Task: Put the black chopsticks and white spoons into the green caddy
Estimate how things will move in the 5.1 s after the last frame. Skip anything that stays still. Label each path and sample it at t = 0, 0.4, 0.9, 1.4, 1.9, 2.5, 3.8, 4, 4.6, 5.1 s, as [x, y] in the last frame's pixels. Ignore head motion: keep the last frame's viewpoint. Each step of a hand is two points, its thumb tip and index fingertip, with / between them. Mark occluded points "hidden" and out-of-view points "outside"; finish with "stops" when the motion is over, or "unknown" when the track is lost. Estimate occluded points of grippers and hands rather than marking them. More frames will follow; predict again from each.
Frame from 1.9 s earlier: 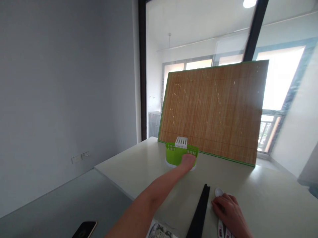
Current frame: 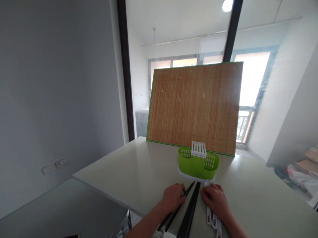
pair of black chopsticks: [177, 206] [179, 187] [176, 168] [184, 172] [185, 172] [182, 136] [190, 148] stops
pair of black chopsticks: [188, 211] [188, 211] [188, 211] [188, 211] [188, 211] [188, 211] [188, 211] [188, 211] [173, 196] [178, 190]
left hand: [184, 197]/[184, 192] [175, 193]/[178, 192] [178, 169]/[178, 170] [185, 172]/[186, 170] [187, 173]/[188, 172] [184, 135]/[184, 133] [188, 179]/[187, 175] [191, 208]/[189, 198] [172, 195]/[173, 195] [174, 191]/[177, 190]
right hand: [204, 191]/[203, 196] [203, 191]/[203, 196] [203, 191]/[203, 194] [184, 185]/[183, 183] [184, 186]/[182, 185] [205, 179]/[202, 176] [207, 185]/[204, 183] [203, 188]/[199, 185] [202, 189]/[198, 188] [202, 189]/[198, 188]

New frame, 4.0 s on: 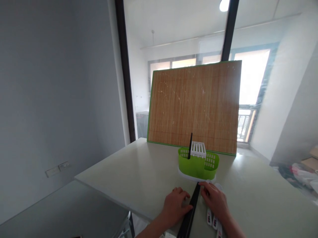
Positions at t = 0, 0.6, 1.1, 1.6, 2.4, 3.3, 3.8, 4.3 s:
pair of black chopsticks: [189, 211] [172, 196] [177, 190] [179, 179] [196, 178] [184, 143] [188, 147] [189, 147]
left hand: [191, 208]/[189, 198] [172, 196]/[174, 196] [175, 191]/[177, 191] [183, 178]/[183, 177] [199, 179]/[198, 179] [186, 143]/[184, 143] [188, 149]/[189, 147] [186, 154]/[187, 152]
right hand: [203, 188]/[200, 185] [202, 190]/[199, 188] [202, 190]/[199, 188] [202, 189]/[199, 189] [196, 192]/[196, 196] [203, 187]/[203, 189] stops

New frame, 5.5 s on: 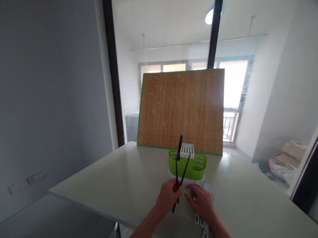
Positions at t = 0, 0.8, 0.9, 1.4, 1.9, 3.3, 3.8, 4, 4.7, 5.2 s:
pair of black chopsticks: [178, 187] [189, 180] [190, 180] [181, 173] [174, 143] [178, 149] stops
white soup spoon: [197, 215] [197, 215] [197, 215] [197, 215] [197, 215] [197, 215] [193, 197] [190, 188] [190, 187] [193, 185]
left hand: [180, 189]/[181, 190] [189, 186]/[190, 185] [189, 186]/[190, 185] [182, 175]/[182, 174] [175, 146]/[174, 146] [193, 204]/[192, 196] [193, 203]/[192, 202] [191, 193]/[189, 197] [190, 194]/[191, 197] [194, 183]/[198, 180]
right hand: [187, 196]/[186, 190] [187, 196]/[186, 197] [187, 195]/[185, 197] [187, 196]/[186, 195] [192, 190]/[190, 191] [202, 181]/[201, 182] [199, 183]/[198, 185] [197, 185]/[197, 189] [191, 190]/[192, 193] [191, 190]/[191, 194]

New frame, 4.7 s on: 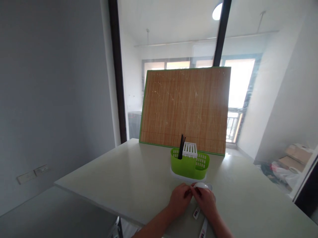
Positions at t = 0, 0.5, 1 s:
white soup spoon: [196, 186] [201, 185] [179, 136]
left hand: [192, 192]/[192, 196] [196, 181]/[201, 179] [174, 128]/[174, 128]
right hand: [192, 188]/[193, 191] [192, 188]/[192, 192] [196, 187]/[193, 183]

